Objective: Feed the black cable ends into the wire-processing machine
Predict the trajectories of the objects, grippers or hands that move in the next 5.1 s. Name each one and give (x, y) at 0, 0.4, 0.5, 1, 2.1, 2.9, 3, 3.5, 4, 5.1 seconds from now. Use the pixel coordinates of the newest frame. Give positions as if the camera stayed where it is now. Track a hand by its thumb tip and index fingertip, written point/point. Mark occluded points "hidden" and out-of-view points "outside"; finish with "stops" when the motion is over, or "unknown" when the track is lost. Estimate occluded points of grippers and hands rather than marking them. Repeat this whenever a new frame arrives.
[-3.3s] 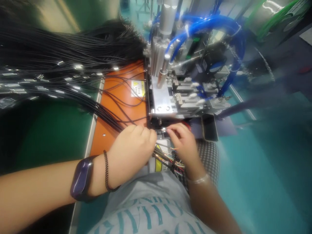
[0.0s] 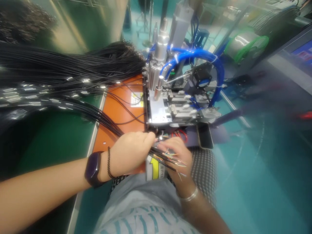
bunch of black cables with stripped ends: (111, 126) (112, 127) (112, 127) (114, 124) (119, 127) (118, 126) (117, 127) (115, 129) (116, 119) (119, 124)
left hand: (150, 145)/(149, 146) (149, 148)/(149, 148) (148, 150)/(151, 146) (148, 142)/(155, 140) (146, 144)/(161, 138) (150, 143)/(153, 140) (149, 143)/(151, 141) (141, 151)/(150, 141) (138, 141)/(149, 137) (146, 147)/(156, 143)
right hand: (160, 148)/(158, 146) (164, 140)/(160, 142) (164, 139)/(160, 141) (165, 139)/(163, 142) (164, 135)/(163, 139) (165, 136)/(163, 137) (164, 136)/(164, 139) (164, 155)/(159, 149) (160, 152)/(155, 149) (160, 143)/(159, 141)

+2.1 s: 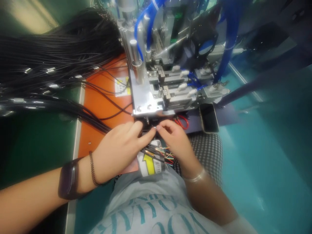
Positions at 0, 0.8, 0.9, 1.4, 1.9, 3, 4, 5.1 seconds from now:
bunch of black cables with stripped ends: (98, 125) (97, 124) (96, 125) (94, 128) (86, 117) (94, 121) (66, 124) (87, 124)
left hand: (136, 139)/(154, 130) (140, 138)/(144, 134) (139, 138)/(142, 135) (131, 148)/(141, 136) (124, 138)/(138, 131) (135, 144)/(147, 137) (131, 138)/(134, 144) (137, 139)/(142, 138)
right hand: (158, 126)/(157, 130) (159, 127)/(157, 128) (158, 127)/(159, 130) (157, 150)/(150, 145) (151, 149)/(144, 147) (150, 138)/(149, 136) (152, 135)/(146, 133) (150, 132)/(149, 122)

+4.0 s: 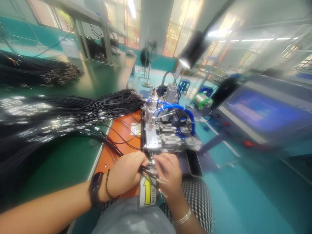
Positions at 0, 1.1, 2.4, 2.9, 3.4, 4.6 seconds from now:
bunch of black cables with stripped ends: (112, 146) (118, 148) (123, 147) (123, 148) (123, 146) (118, 149)
left hand: (143, 162)/(144, 167) (144, 165)/(147, 167) (141, 169)/(152, 163) (141, 170)/(155, 161) (142, 165)/(144, 164) (139, 169)/(144, 162)
right hand: (156, 161)/(153, 159) (153, 161)/(153, 155) (158, 164)/(157, 165) (157, 160)/(156, 163) (157, 159)/(154, 157) (159, 163)/(158, 162)

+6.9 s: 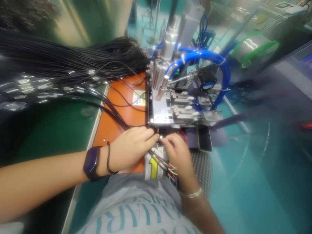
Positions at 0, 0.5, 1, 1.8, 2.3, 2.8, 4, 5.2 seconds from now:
left hand: (151, 144)/(159, 138) (149, 142)/(157, 140) (150, 143)/(158, 139) (154, 143)/(157, 140) (150, 143)/(150, 144) (143, 147)/(149, 141) (145, 142)/(145, 145) (158, 142)/(153, 144)
right hand: (164, 140)/(163, 144) (165, 140)/(164, 143) (165, 138)/(164, 138) (165, 136)/(162, 133) (164, 135)/(164, 140) (166, 138)/(164, 139) (158, 156)/(153, 152) (166, 141)/(165, 140)

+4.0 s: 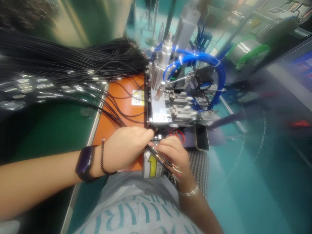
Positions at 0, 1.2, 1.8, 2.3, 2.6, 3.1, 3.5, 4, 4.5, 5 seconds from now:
bunch of black cables with stripped ends: (115, 117) (116, 121) (119, 119) (119, 121) (119, 121) (121, 122) (120, 121) (120, 122) (121, 119) (118, 122)
left hand: (144, 140)/(144, 143) (156, 140)/(151, 143) (150, 141)/(159, 136) (149, 143)/(157, 139) (149, 142)/(158, 139) (150, 142)/(160, 138) (148, 140)/(157, 139) (149, 143)/(159, 139) (147, 141)/(151, 141) (134, 149)/(147, 138)
right hand: (157, 154)/(152, 150) (165, 139)/(163, 139) (164, 139)/(163, 142) (164, 138)/(163, 141) (163, 137)/(163, 138) (163, 135)/(162, 138) (165, 139)/(164, 140) (164, 135)/(163, 137) (164, 133)/(161, 134) (165, 138)/(164, 134)

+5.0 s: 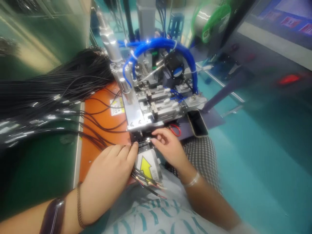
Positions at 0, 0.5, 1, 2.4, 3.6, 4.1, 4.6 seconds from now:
bunch of black cables with stripped ends: (97, 141) (89, 135) (92, 137) (80, 133) (84, 146) (88, 141) (89, 142)
left hand: (123, 163)/(135, 146) (121, 154)/(130, 153) (131, 152)/(139, 141) (115, 142)/(119, 144) (138, 153)/(141, 152) (136, 144)/(138, 147) (137, 147)/(138, 151)
right hand: (153, 140)/(151, 136) (144, 169)/(134, 169) (143, 150)/(137, 148) (155, 150)/(149, 148) (145, 147)/(143, 149) (144, 149)/(142, 151) (149, 143)/(146, 148)

